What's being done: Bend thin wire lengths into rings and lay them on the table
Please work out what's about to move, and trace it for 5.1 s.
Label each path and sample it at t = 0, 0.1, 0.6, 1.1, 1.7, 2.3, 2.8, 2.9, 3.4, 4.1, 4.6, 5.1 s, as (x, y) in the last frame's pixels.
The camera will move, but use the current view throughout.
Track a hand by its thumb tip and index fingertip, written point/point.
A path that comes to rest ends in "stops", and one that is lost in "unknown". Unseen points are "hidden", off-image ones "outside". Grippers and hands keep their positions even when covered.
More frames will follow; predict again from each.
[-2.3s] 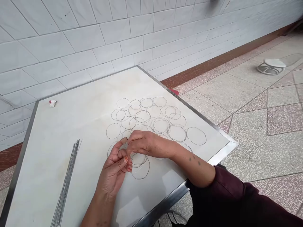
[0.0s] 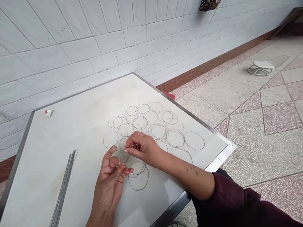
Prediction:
thin wire ring: (123, 156) (121, 155) (118, 152) (120, 152) (121, 151) (124, 152) (121, 159) (121, 159) (122, 161) (126, 158) (127, 152) (127, 151)
left hand: (124, 165)/(115, 148) (122, 164)/(113, 148) (114, 162)/(104, 147) (117, 163)/(106, 148) (120, 162)/(111, 148) (119, 162)/(117, 147) (119, 160)/(116, 148) (119, 160)/(115, 148) (121, 162)/(116, 147) (114, 163)/(116, 146) (125, 164)/(117, 149) (125, 164)/(117, 149)
right hand: (125, 151)/(128, 150) (127, 148)/(128, 149) (128, 147)/(126, 143) (132, 143)/(126, 142) (133, 142)/(126, 142) (131, 140)/(125, 141) (125, 158)/(120, 158) (125, 157)/(123, 158) (126, 158)/(122, 162) (130, 144)/(127, 145) (132, 139)/(129, 139) (132, 139)/(130, 138)

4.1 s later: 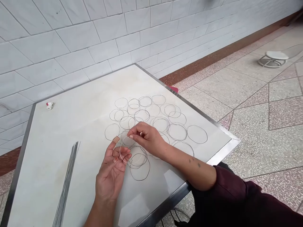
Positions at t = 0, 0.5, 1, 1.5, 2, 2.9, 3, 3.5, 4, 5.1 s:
thin wire ring: (128, 150) (129, 144) (128, 143) (128, 144) (119, 143) (118, 144) (118, 144) (121, 149) (123, 150) (125, 151)
left hand: (116, 154)/(117, 139) (127, 156)/(118, 141) (126, 156)/(118, 141) (124, 153)/(117, 142) (114, 152)/(108, 145) (113, 152)/(106, 147) (113, 153)/(106, 148) (116, 156)/(109, 151) (118, 158)/(111, 157) (116, 157)/(109, 149)
right hand: (131, 136)/(129, 137) (133, 132)/(131, 132) (134, 131)/(131, 131) (133, 131)/(131, 131) (125, 153)/(125, 144) (126, 139)/(123, 141) (127, 136)/(125, 142) (130, 137)/(129, 143) (132, 139)/(132, 143) (130, 138)/(126, 141)

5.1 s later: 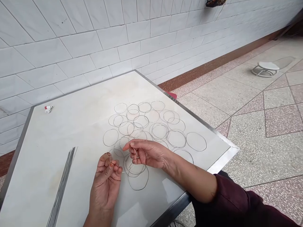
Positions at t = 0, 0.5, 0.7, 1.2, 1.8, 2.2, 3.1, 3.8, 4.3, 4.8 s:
thin wire ring: (124, 158) (124, 157) (124, 157) (117, 154) (121, 151) (121, 151) (123, 156) (124, 151) stops
left hand: (115, 164)/(107, 156) (116, 165)/(108, 155) (115, 164)/(108, 155) (109, 160)/(102, 155) (114, 162)/(107, 156) (115, 161)/(108, 155) (122, 164)/(118, 155) (118, 162)/(113, 154) (116, 161)/(109, 153) (118, 162)/(113, 155)
right hand: (129, 145)/(125, 148) (128, 143)/(125, 149) (128, 142)/(124, 148) (125, 154)/(127, 153) (129, 145)/(132, 146) (134, 148)/(130, 146) (129, 151)/(124, 151) (134, 138)/(132, 140) (134, 148)/(130, 144) (137, 146)/(131, 143)

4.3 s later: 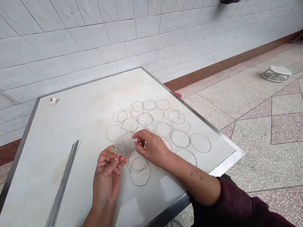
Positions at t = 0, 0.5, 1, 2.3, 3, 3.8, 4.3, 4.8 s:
thin wire ring: (126, 146) (128, 146) (127, 144) (122, 147) (125, 147) (93, 151) (100, 142) (104, 142)
left hand: (120, 155)/(113, 147) (122, 156)/(116, 149) (120, 155)/(112, 149) (115, 154)/(109, 149) (120, 156)/(115, 150) (94, 152)/(88, 147) (96, 145)/(92, 140) (93, 145)/(94, 139)
right hand: (137, 144)/(134, 140) (141, 142)/(134, 139) (138, 138)/(134, 136) (132, 146)/(134, 145) (137, 140)/(137, 138) (134, 142)/(132, 141) (134, 145)/(132, 144) (133, 145)/(132, 145)

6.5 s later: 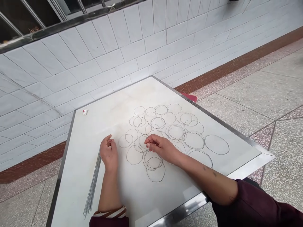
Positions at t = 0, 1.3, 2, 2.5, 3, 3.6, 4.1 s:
straight thin wire length: hidden hidden hidden (79, 196) (77, 192) outside outside
left hand: (112, 142)/(111, 137) (83, 205)/(82, 191) (77, 216)/(77, 202) (73, 217)/(76, 204) (72, 216)/(71, 201) outside/(125, 209) outside/(146, 224)
right hand: (148, 145)/(147, 146) (158, 206)/(154, 206) (159, 207)/(154, 208) (157, 208)/(153, 209) (157, 210)/(152, 210) (160, 224)/(156, 216) outside/(158, 223)

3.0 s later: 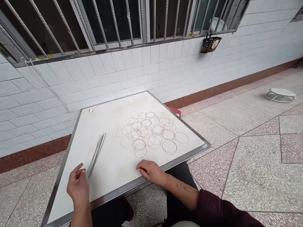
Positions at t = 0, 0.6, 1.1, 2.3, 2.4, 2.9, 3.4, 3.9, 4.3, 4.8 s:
straight thin wire length: (87, 158) (127, 171) (129, 170) (131, 171) (131, 171) (137, 160) (138, 157) (130, 162) (129, 165) (127, 170)
left hand: (84, 170)/(82, 164) (122, 174)/(120, 163) (130, 171)/(131, 166) (129, 175)/(131, 174) (128, 175)/(130, 174) (98, 164)/(101, 161) (98, 161)/(100, 156) (127, 162)/(129, 158) (122, 166)/(123, 162) (116, 168)/(117, 165)
right hand: (139, 170)/(136, 172) (139, 160)/(138, 163) (141, 162)/(138, 162) (132, 165)/(133, 168) (133, 164)/(132, 167) (140, 155)/(139, 162) (139, 154)/(138, 158) (136, 159)/(136, 161) (135, 164)/(135, 167) (137, 166)/(136, 164)

